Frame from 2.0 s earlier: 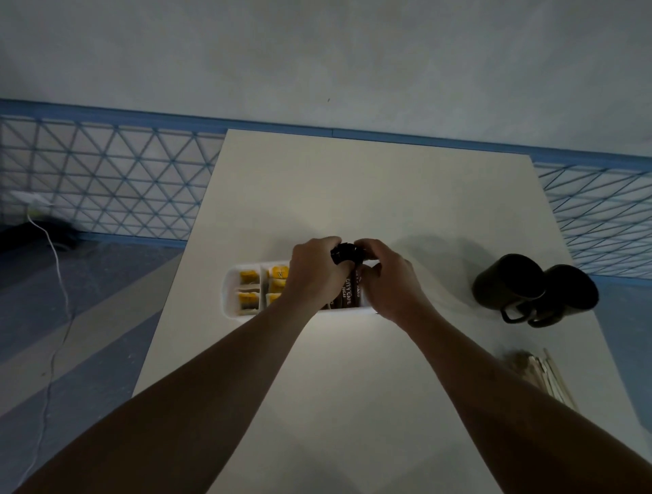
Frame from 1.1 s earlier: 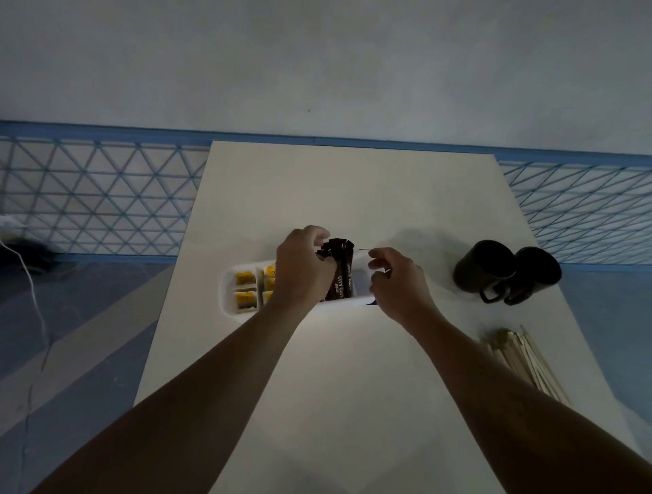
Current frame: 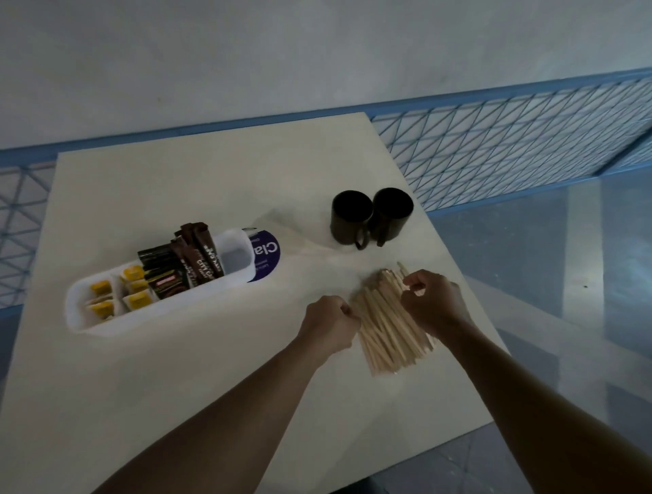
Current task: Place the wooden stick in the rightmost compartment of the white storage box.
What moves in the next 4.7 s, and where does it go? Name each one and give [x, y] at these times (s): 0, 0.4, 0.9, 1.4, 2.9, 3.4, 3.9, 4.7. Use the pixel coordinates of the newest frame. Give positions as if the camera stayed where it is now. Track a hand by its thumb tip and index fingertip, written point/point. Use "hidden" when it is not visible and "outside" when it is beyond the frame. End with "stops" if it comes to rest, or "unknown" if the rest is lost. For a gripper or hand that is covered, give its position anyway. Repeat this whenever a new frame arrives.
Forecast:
bunch of wooden sticks: hidden hidden hidden [381, 338] [345, 313] [329, 316] [249, 258] [205, 207]
bunch of wooden sticks: hidden hidden hidden [415, 320] [408, 311] [392, 297] [295, 258] [248, 208]
left hand: [357, 317]/[356, 321] [386, 315]/[378, 308] [394, 305]/[369, 303] [373, 309]/[368, 306] [350, 305]/[353, 300] [331, 304]/[342, 299] [249, 244]/[261, 237] [206, 197]/[210, 187]
right hand: [406, 293]/[404, 280] [411, 299]/[416, 286] [411, 302]/[406, 302] [415, 297]/[410, 309] [395, 294]/[395, 303] [370, 272]/[373, 282] [287, 246]/[275, 247] [234, 196]/[225, 196]

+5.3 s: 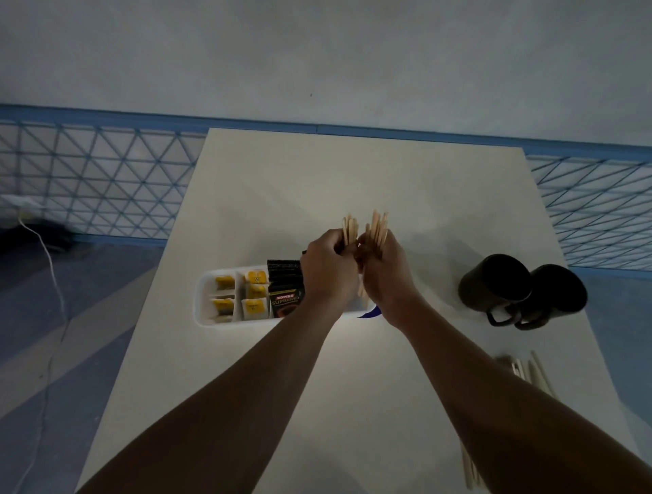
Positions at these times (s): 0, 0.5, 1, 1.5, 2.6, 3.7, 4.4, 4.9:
bunch of wooden sticks: [350, 250] [351, 275] [365, 282] stops
bunch of wooden sticks: [373, 251] [361, 272] stops
bunch of wooden sticks: hidden hidden hidden hidden hidden [482, 433] [477, 431] [461, 404]
bunch of wooden sticks: hidden hidden hidden hidden hidden [553, 427] [534, 421] [534, 414]
left hand: [352, 241]/[360, 241] [344, 235]/[347, 215] [373, 245]/[378, 243] [463, 355]/[456, 357] [531, 426]/[479, 386] [490, 401]/[480, 390] [499, 410]/[480, 395] [477, 388]/[471, 393]
right hand: [363, 255]/[357, 248] [369, 255]/[364, 227] [405, 278]/[390, 253] [489, 361]/[476, 354] [527, 408]/[529, 399] [549, 407]/[539, 411] [519, 407]/[525, 413] [515, 381]/[507, 397]

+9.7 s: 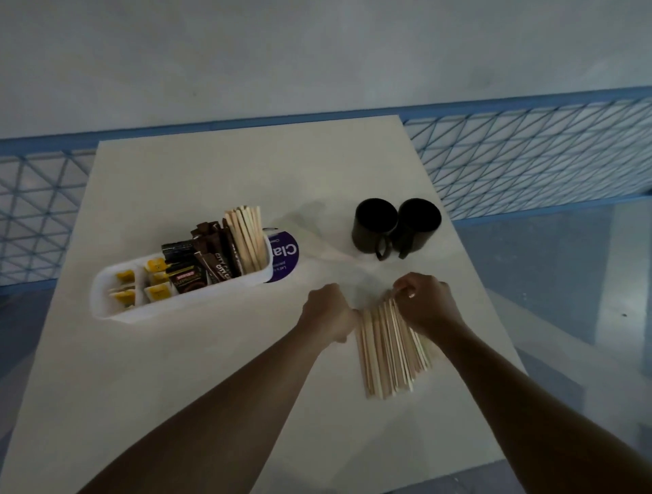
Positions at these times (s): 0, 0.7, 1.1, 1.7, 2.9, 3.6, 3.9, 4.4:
bunch of wooden sticks: hidden hidden [376, 347] [361, 342] [230, 219] [234, 236] hidden hidden
bunch of wooden sticks: hidden hidden [415, 328] [425, 318] [267, 207] [251, 235] hidden hidden
left hand: [359, 314]/[348, 309] [396, 336]/[363, 315] [380, 331]/[365, 320] [362, 331]/[362, 329] [233, 202]/[231, 200] [226, 213]/[222, 202] [227, 217]/[212, 196] [230, 213]/[235, 202]
right hand: [398, 292]/[392, 287] [401, 322]/[410, 323] [408, 319]/[411, 325] [418, 312]/[412, 316] [260, 196]/[247, 205] [256, 221]/[244, 210] [259, 220]/[261, 189] [255, 222]/[236, 208]

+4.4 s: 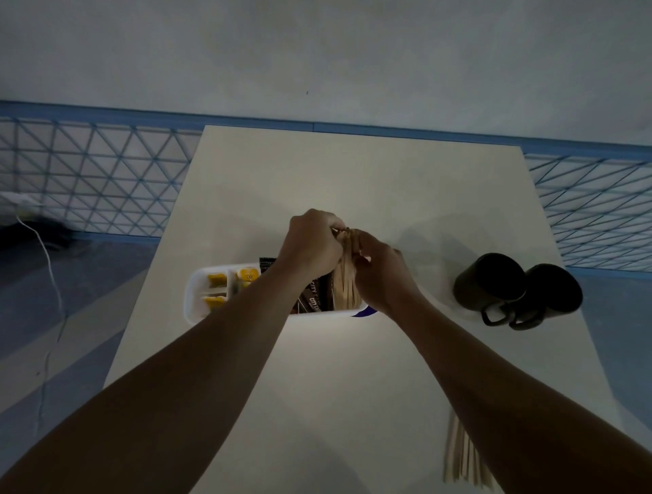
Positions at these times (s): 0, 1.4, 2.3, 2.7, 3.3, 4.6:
bunch of wooden sticks: hidden hidden [463, 421] [462, 421] [450, 417] [440, 411]
bunch of wooden sticks: hidden hidden [506, 424] [507, 424] [504, 419] [519, 400]
left hand: [338, 241]/[344, 228] [467, 400]/[450, 383] [477, 403]/[463, 387] [481, 404]/[460, 384] [466, 398]/[452, 378] [447, 397]/[440, 383]
right hand: [362, 256]/[343, 235] [519, 404]/[515, 392] [506, 400]/[514, 416] [493, 393]/[511, 411] [493, 394]/[504, 409] [522, 402]/[510, 403]

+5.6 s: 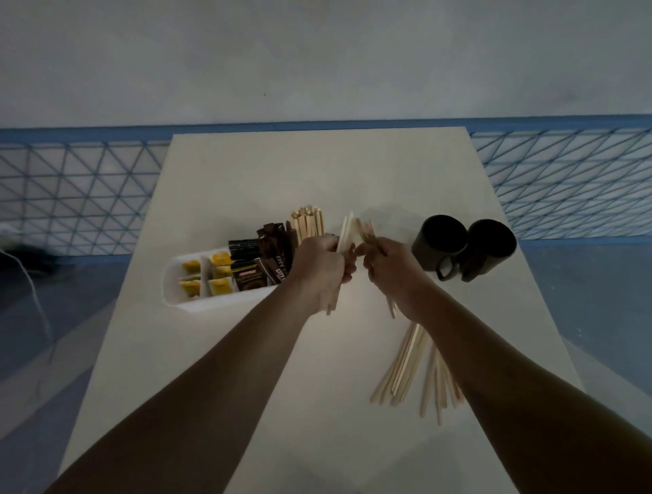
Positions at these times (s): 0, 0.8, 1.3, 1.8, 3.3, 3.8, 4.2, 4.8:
bunch of wooden sticks: [340, 262] [299, 233] [300, 238] hidden hidden hidden hidden hidden
bunch of wooden sticks: [378, 267] [320, 228] [314, 239] hidden hidden hidden hidden hidden
bunch of wooden sticks: [401, 365] [401, 365] [401, 365] [401, 365] [401, 365] [410, 349] [412, 350] [406, 350]
bunch of wooden sticks: [442, 382] [442, 382] [442, 382] [442, 382] [442, 382] [458, 369] [462, 369] [470, 366]
left hand: [341, 263]/[357, 254] [303, 225]/[308, 222] [288, 213]/[288, 197] [301, 219]/[292, 223] [394, 301]/[385, 292] [426, 356]/[400, 327] [401, 345]/[401, 336] [406, 354]/[399, 341]
right hand: [371, 253]/[354, 257] [320, 222]/[303, 216] [322, 231]/[314, 219] [325, 236]/[312, 221] [420, 303]/[415, 294] [441, 343]/[464, 347] [446, 356]/[455, 355] [453, 347]/[456, 349]

